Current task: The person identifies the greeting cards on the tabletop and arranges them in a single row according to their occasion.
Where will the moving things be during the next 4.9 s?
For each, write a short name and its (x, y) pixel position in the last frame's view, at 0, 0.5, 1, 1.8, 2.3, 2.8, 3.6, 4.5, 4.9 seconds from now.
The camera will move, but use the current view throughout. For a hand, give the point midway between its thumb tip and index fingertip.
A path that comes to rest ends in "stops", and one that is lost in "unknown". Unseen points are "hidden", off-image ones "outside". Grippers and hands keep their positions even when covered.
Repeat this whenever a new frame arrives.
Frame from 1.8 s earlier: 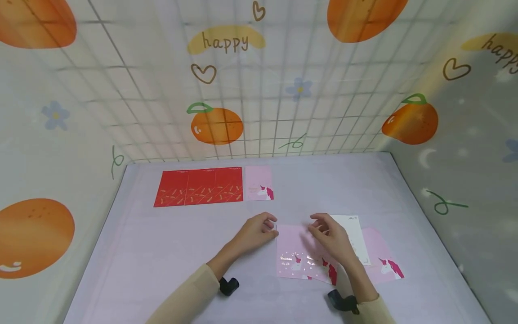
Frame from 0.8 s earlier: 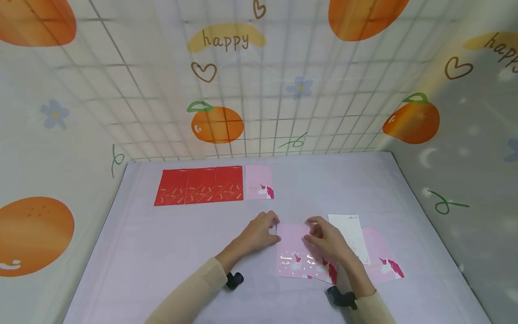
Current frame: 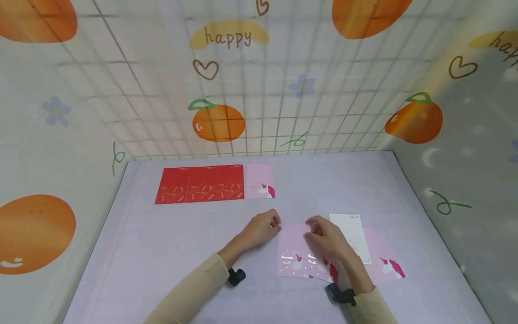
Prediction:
pink unicorn greeting card: (294, 249) (292, 249) (291, 249) (291, 246) (287, 243) (283, 237) (288, 231) (289, 227) (288, 227)
left hand: (279, 226) (276, 226) (277, 225) (279, 221) (279, 216) (276, 212) (272, 219) (269, 232) (269, 232)
right hand: (304, 228) (303, 228) (305, 228) (307, 225) (307, 223) (305, 221) (309, 212) (311, 209) (309, 208)

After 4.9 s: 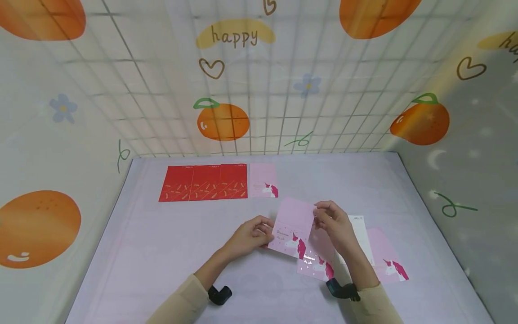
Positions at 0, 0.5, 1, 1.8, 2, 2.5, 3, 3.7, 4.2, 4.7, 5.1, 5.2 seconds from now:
pink unicorn greeting card: (291, 227) (288, 218) (284, 212) (281, 210) (281, 209) (281, 208) (285, 201) (290, 181) stops
left hand: (272, 231) (268, 225) (265, 220) (263, 218) (263, 218) (263, 217) (267, 209) (273, 188) stops
right hand: (313, 208) (304, 213) (299, 217) (297, 219) (296, 220) (296, 219) (300, 212) (304, 190) (304, 182) stops

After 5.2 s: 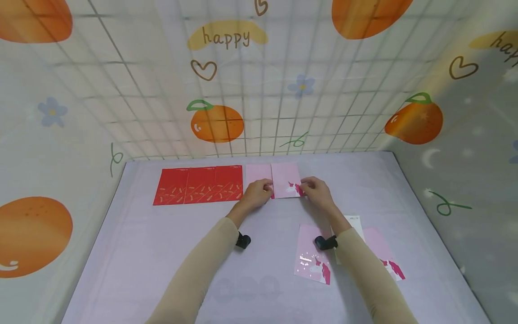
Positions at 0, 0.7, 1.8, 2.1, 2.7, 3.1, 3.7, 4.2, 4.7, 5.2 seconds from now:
left hand: (272, 187) (273, 187) (273, 188) (273, 191) (274, 207) (273, 215) (273, 222) (280, 223) (287, 223) (291, 224)
right hand: (299, 183) (299, 183) (301, 183) (302, 186) (305, 199) (309, 205) (311, 211) (321, 217) (328, 222) (329, 227)

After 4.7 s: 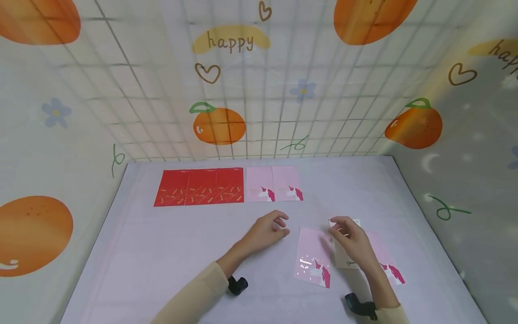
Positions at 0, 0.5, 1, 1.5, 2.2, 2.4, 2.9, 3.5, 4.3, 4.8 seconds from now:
left hand: (287, 225) (292, 227) (296, 229) (297, 232) (298, 234) (299, 234) (299, 235) (298, 239) (296, 237) (291, 234)
right hand: (328, 225) (329, 230) (327, 234) (326, 237) (325, 239) (325, 239) (326, 239) (327, 238) (326, 232) (321, 226)

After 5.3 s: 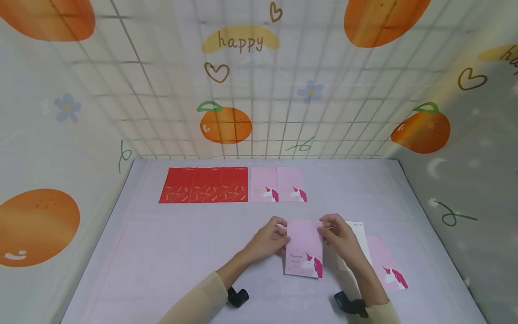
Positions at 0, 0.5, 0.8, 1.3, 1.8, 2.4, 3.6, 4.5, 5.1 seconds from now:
pink unicorn greeting card: (304, 248) (299, 245) (298, 245) (299, 241) (299, 237) (295, 228) (284, 215) (290, 213) (304, 200)
left hand: (287, 232) (284, 234) (283, 235) (284, 238) (282, 240) (277, 233) (268, 224) (275, 220) (287, 206)
right hand: (317, 223) (313, 220) (312, 220) (314, 217) (315, 212) (309, 216) (300, 224) (305, 221) (318, 209)

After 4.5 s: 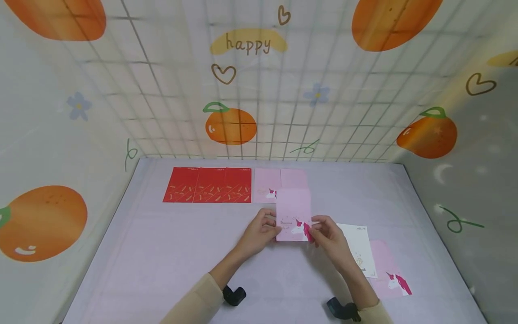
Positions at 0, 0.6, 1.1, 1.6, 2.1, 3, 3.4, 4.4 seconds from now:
pink unicorn greeting card: (294, 215) (307, 202) (319, 190) (323, 182) (322, 183) (321, 185) stops
left hand: (278, 221) (290, 208) (300, 198) (306, 195) (308, 192) (310, 195) (310, 197) (294, 211)
right hand: (308, 224) (321, 212) (333, 199) (335, 190) (335, 189) (335, 191) (336, 192) (330, 204)

